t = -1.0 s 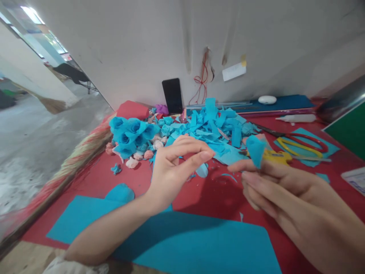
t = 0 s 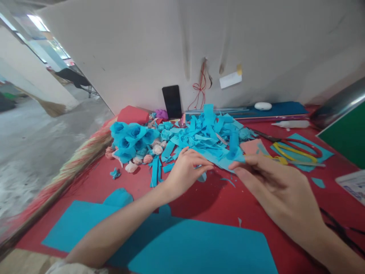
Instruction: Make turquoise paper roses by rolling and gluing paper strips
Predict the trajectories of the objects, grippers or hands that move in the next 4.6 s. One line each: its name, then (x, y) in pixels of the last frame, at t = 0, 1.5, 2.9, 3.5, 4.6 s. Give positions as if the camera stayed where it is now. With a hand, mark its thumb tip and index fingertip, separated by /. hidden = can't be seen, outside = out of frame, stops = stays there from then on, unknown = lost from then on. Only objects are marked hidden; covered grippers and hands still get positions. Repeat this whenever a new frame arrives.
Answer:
turquoise paper rose on a thin stem: hidden (220, 172) (226, 184) (233, 174) (235, 191)
left hand: (213, 167)/(214, 171) (227, 184)/(222, 191) (234, 195)/(229, 196) (240, 210)/(241, 174) (242, 203)/(237, 193)
right hand: (235, 168)/(234, 174) (229, 181)/(226, 194) (231, 185)/(224, 196) (226, 185)/(225, 196) (227, 186)/(218, 199)

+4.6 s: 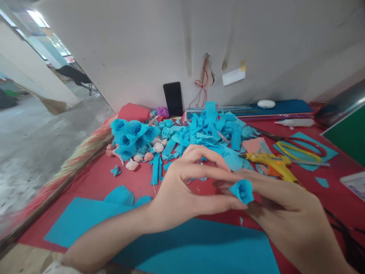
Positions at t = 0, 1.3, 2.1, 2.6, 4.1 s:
turquoise paper rose on a thin stem: (242, 191) (241, 198) (254, 204) (251, 204) hidden
left hand: (251, 204)/(246, 194) (248, 194)/(242, 196) (246, 196)/(244, 198) (239, 188)/(239, 202) (153, 220)/(152, 225)
right hand: (233, 185)/(224, 200) (229, 190)/(225, 201) (230, 188)/(230, 183) unknown

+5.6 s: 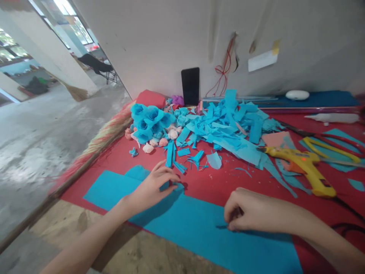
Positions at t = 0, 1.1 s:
left hand: (175, 185)/(179, 184) (231, 142)/(229, 145)
right hand: (233, 230)/(231, 233) (326, 151)/(328, 163)

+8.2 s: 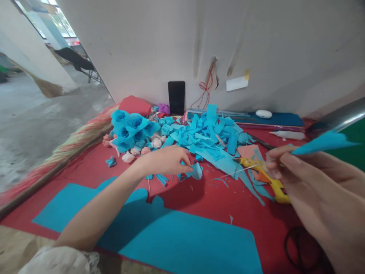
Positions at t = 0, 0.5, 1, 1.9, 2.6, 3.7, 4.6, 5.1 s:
turquoise paper rose on a thin stem: (328, 142) (261, 145) (332, 133) (361, 141) (362, 142) (364, 139) (360, 140) (356, 141)
turquoise paper petal: hidden (227, 162) (271, 149) (303, 142) (304, 142) (302, 141) (300, 142) (299, 143)
left hand: (194, 170)/(187, 177) (223, 168)/(222, 176) (211, 139)/(227, 147) (224, 173)/(228, 165) (216, 162)/(215, 151) (201, 148)/(183, 158) (204, 146)/(203, 146) (205, 133)/(253, 157)
right hand: (275, 158)/(277, 156) (234, 168)/(233, 165) (274, 155)/(275, 149) (296, 152)/(313, 145) (297, 154)/(314, 146) (292, 153)/(308, 144) (290, 153)/(306, 143) (319, 151)/(317, 150)

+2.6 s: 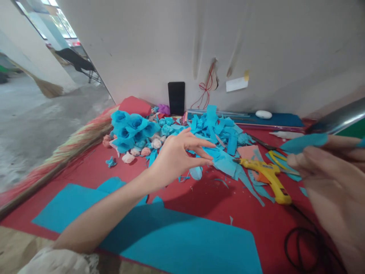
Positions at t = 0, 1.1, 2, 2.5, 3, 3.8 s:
turquoise paper rose on a thin stem: (362, 143) (363, 140) (360, 140) (356, 142) (353, 143) (351, 143)
left hand: (216, 162)/(215, 151) (201, 148)/(183, 158) (205, 147)/(203, 147) (205, 134)/(253, 158) (220, 166)/(248, 144) (230, 187)/(230, 167)
right hand: (297, 154)/(314, 146) (292, 154)/(308, 145) (290, 154)/(306, 143) (319, 152)/(317, 151) (289, 154)/(307, 144) (288, 155)/(305, 145)

